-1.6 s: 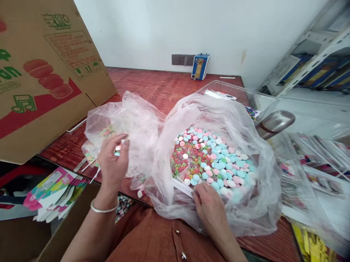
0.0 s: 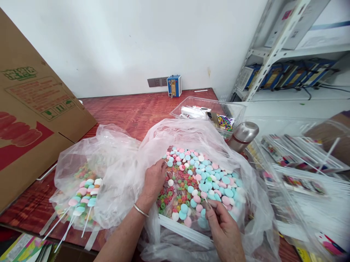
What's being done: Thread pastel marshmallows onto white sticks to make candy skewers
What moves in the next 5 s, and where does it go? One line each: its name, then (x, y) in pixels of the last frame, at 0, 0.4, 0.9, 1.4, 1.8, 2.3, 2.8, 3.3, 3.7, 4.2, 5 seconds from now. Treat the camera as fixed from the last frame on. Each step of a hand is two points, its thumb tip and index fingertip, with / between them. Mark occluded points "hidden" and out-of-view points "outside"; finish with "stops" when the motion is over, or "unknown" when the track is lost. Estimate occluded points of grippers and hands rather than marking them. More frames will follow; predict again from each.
white skewer stick: (207, 201) (206, 199) (197, 189) (205, 196) (206, 197) (193, 204) (195, 207) (199, 203) (206, 202) (204, 197) (204, 197)
pink and white marshmallow: hidden hidden (172, 166) (191, 188) (190, 190) (185, 184) (188, 188) (196, 197) (203, 198) (201, 192) (201, 194)
left hand: (164, 165)/(165, 162) (171, 165)/(175, 165) (172, 166)/(173, 163) (197, 197)/(196, 180) (194, 193)/(191, 185) (189, 186)/(185, 177) (192, 193)/(190, 183) (186, 202)/(192, 186) (188, 178)/(191, 178) (190, 177)/(189, 173) (183, 170)/(190, 169)
right hand: (205, 207)/(202, 207) (207, 205)/(204, 208) (200, 198)/(198, 203) (194, 192)/(194, 191) (197, 193)/(196, 196) (194, 214)/(193, 228) (195, 213)/(190, 219) (200, 205)/(196, 213) (210, 208)/(209, 216) (208, 203)/(206, 208) (207, 203)/(205, 209)

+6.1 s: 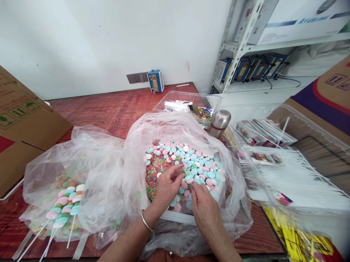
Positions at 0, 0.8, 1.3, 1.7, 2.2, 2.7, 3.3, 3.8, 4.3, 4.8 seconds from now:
white skewer stick: (191, 183) (200, 170) (195, 167) (193, 167) (190, 178) (187, 185) (186, 183) (186, 184) (178, 181) (178, 181)
pink and white marshmallow: (189, 180) (197, 164) (192, 160) (191, 160) (188, 173) (185, 180) (184, 179) (184, 182) (176, 178) (176, 179)
blue and white marshmallow: hidden hidden (182, 164) (186, 166) (176, 160) (176, 161) (180, 165) (181, 175) (171, 170) (170, 172)
left hand: (183, 173)/(183, 165) (183, 165)/(188, 166) (183, 165)/(184, 161) (189, 171)/(188, 162) (178, 161)/(177, 157) (178, 164)/(177, 158) (180, 169)/(182, 162) (176, 181)/(182, 171) (156, 163)/(159, 164) (166, 165)/(167, 164)
right hand: (195, 190)/(190, 187) (197, 171)/(197, 177) (191, 168)/(193, 172) (189, 170)/(189, 171) (189, 180)/(188, 190) (187, 186)/(185, 196) (186, 185)/(182, 192) (185, 187)/(182, 193) (180, 183)/(182, 193) (180, 184)/(181, 194)

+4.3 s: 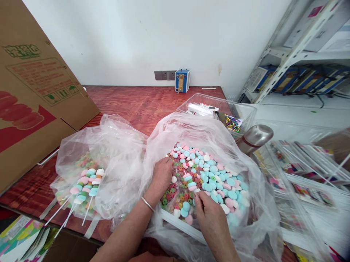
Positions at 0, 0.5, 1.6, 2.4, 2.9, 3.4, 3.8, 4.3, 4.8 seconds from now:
white skewer stick: (194, 191) (193, 191) (198, 192) (197, 197) (223, 192) (228, 190) (224, 183) (215, 205) (213, 205)
pink and white marshmallow: (192, 187) (191, 187) (197, 189) (194, 193) (222, 187) (227, 185) (223, 176) (214, 199) (211, 199)
blue and white marshmallow: (188, 178) (186, 179) (192, 178) (192, 185) (220, 177) (225, 175) (221, 167) (209, 186) (208, 186)
white and blue marshmallow: hidden hidden hidden hidden hidden (210, 170) (213, 181) (201, 169) (204, 173)
left hand: (172, 165)/(174, 167) (184, 171)/(184, 169) (191, 171)/(189, 169) (192, 171)/(194, 181) (205, 169)/(210, 166) (209, 174)/(212, 168) (217, 188)/(219, 179) (204, 174)/(204, 166) (204, 179)/(208, 168)
right hand: (196, 194)/(196, 205) (195, 194)/(194, 205) (203, 197)/(194, 198) (203, 206)/(195, 203) (224, 196)/(217, 202) (225, 191)/(219, 193) (222, 185)/(217, 185) (218, 210)/(210, 215) (215, 207)/(208, 211)

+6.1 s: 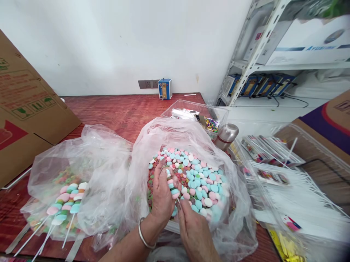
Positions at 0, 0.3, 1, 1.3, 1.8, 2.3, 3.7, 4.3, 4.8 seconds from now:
white skewer stick: (176, 197) (163, 204) (67, 203) (64, 212) stops
white skewer stick: hidden hidden hidden (163, 217) (176, 210) (176, 205) (204, 200) (190, 176) (193, 187)
pink and white marshmallow: (176, 194) (162, 203) hidden hidden hidden hidden hidden hidden hidden
blue and white marshmallow: (171, 184) (158, 191) hidden hidden hidden hidden hidden hidden hidden
white and blue marshmallow: (167, 173) (153, 179) (82, 178) stops
blue marshmallow: hidden hidden hidden hidden hidden hidden (169, 182) (169, 177) (180, 185)
right hand: (180, 204)/(174, 204) (164, 210)/(159, 197) (186, 206)/(185, 211) (178, 221)/(175, 226) (182, 216)/(180, 222) (182, 217)/(179, 224) (206, 203)/(200, 202) (190, 177)/(190, 178) (184, 186)/(181, 190)

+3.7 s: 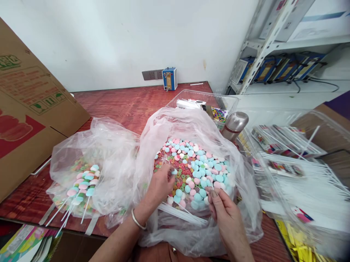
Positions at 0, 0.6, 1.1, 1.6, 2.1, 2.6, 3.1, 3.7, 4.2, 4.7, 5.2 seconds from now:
white skewer stick: (208, 188) (195, 166) (197, 176) (198, 176) (184, 182) (186, 186) (188, 182) (201, 181) (202, 179) (203, 180) (203, 184)
blue marshmallow: (174, 172) (174, 167) (184, 174) (182, 171) (175, 165) (180, 169) (188, 184) (198, 176) (199, 174) (200, 175) (201, 180)
left hand: (172, 176)/(176, 170) (176, 169)/(174, 164) (181, 170)/(185, 167) (186, 174)/(184, 165) (179, 169)/(176, 162) (181, 174)/(182, 166) (183, 188)/(191, 178) (186, 162)/(189, 162) (189, 165)/(194, 157) (191, 161)/(192, 159) (197, 172)/(200, 171)
right hand: (211, 191)/(205, 191) (195, 167)/(195, 168) (188, 175)/(186, 179) (192, 176)/(191, 177) (191, 198)/(187, 208) (187, 196)/(186, 211) (192, 190)/(188, 198) (204, 189)/(200, 186) (205, 186)/(202, 185) (206, 187)/(200, 189) (206, 189)/(199, 188)

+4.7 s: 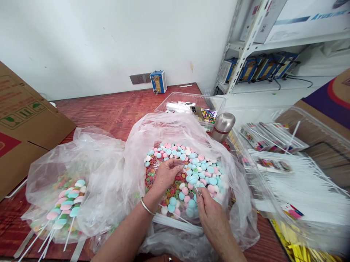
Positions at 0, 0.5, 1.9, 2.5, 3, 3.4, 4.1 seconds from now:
white skewer stick: (196, 186) (196, 190) (187, 169) (192, 171) (187, 194) (188, 191) (187, 189)
blue marshmallow: (193, 180) (194, 185) (185, 163) (192, 164) (185, 189) (187, 188) (186, 186)
blue marshmallow: hidden hidden (178, 170) (179, 171) (174, 165) (177, 167) (182, 178)
left hand: (183, 166)/(184, 163) (189, 177)/(192, 177) (172, 163)/(173, 159) (183, 175)/(183, 168) (176, 167)/(176, 160) (180, 171)/(180, 162) (179, 182)/(187, 173)
right hand: (199, 193)/(194, 195) (199, 195)/(192, 194) (181, 169)/(179, 170) (184, 170)/(184, 170) (185, 197)/(187, 211) (187, 193)/(184, 202) (184, 188)/(185, 199)

